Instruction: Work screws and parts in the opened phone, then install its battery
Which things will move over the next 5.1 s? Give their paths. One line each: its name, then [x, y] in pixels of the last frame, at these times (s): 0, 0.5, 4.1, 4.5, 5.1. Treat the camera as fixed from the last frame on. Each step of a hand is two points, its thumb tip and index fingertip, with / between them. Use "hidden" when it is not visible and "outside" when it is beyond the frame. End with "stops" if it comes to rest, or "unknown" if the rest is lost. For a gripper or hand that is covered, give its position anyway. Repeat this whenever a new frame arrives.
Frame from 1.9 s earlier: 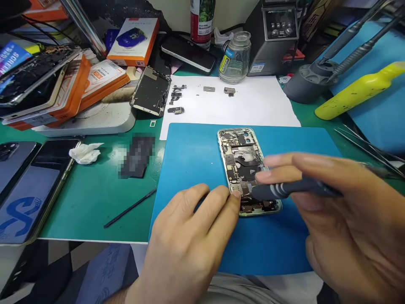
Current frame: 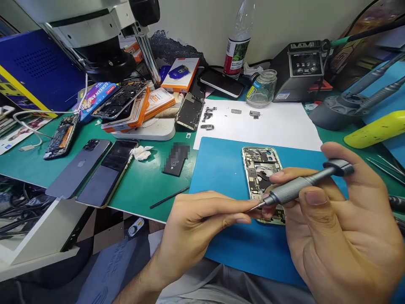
gray precision screwdriver: [301, 185] [295, 187] hidden [295, 207] outside
right hand: [304, 179]/[323, 144] [299, 178]/[314, 145] unknown

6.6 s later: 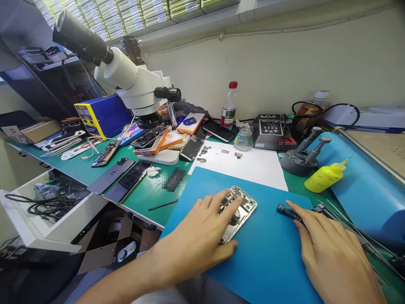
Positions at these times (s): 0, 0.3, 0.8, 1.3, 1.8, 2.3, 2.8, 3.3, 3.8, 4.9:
opened phone chassis: [235, 213] [227, 218] [227, 218] [227, 218] [227, 218] [227, 218] [237, 216] [241, 213] stops
gray precision screwdriver: [296, 217] [295, 216] [317, 217] stops
gray precision screwdriver with knurled grip: [339, 221] [339, 221] [339, 221] [339, 221] [321, 229] [296, 214] [287, 216] [295, 218] [302, 222] [297, 220]
small black and silver phone module: [201, 160] [201, 160] [202, 161] [210, 201] [208, 196] [208, 196] [208, 196] [209, 197] [238, 238] [239, 241]
left hand: [235, 241]/[245, 199] [207, 163]/[206, 154] [207, 164]/[205, 156] [214, 196]/[210, 199] [204, 184]/[207, 184] [205, 191]/[206, 191] [229, 245]/[228, 230] [212, 199]/[211, 197] [247, 248]/[245, 242] [232, 250]/[247, 247]
right hand: [296, 226]/[288, 203] [297, 224]/[285, 204] [386, 240]/[392, 212] [389, 227]/[375, 222] [327, 218]/[333, 230] [302, 224]/[312, 217] [299, 212]/[307, 211] [300, 221]/[315, 205] [301, 223]/[311, 204] [300, 223]/[311, 207]

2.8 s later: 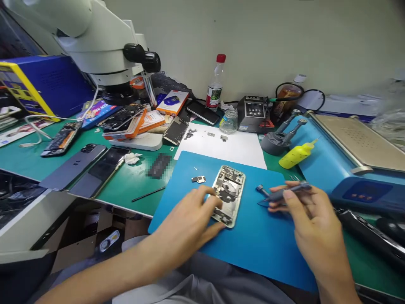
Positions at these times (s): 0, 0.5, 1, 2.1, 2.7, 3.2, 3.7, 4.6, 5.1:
gray precision screwdriver with knurled grip: [285, 194] [293, 195] [298, 198] [294, 197] [286, 193] [280, 191] [197, 158] [241, 171] [243, 196]
small black and silver phone module: [199, 179] [199, 180] [227, 214] [230, 217] [228, 216] [230, 217] [231, 214] [232, 209] [232, 209]
left hand: [219, 222]/[219, 208] [202, 182]/[201, 179] [236, 222]/[233, 216] [225, 226]/[236, 221] [224, 224]/[240, 224] [223, 219]/[238, 223] [233, 221]/[241, 216] [229, 228]/[241, 214] [234, 232]/[238, 216]
right hand: [284, 187]/[287, 184] [283, 194]/[294, 179] [283, 195]/[291, 178] [283, 195]/[291, 180] [282, 194]/[291, 180] [283, 191]/[305, 171] [213, 159]/[220, 160] [254, 166]/[259, 156] [250, 197]/[256, 176]

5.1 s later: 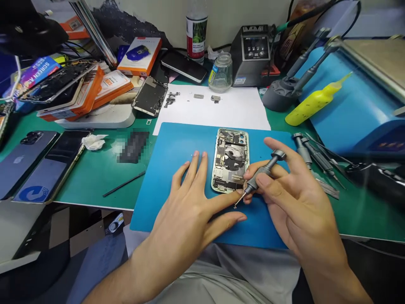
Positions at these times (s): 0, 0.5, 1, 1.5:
left hand: [238, 213]/[242, 191] [231, 204]/[240, 189] [228, 204]/[240, 192] [227, 207]/[237, 190]
right hand: [260, 169]/[264, 139] [255, 171]/[265, 139] [254, 169]/[267, 140] [251, 174]/[265, 141]

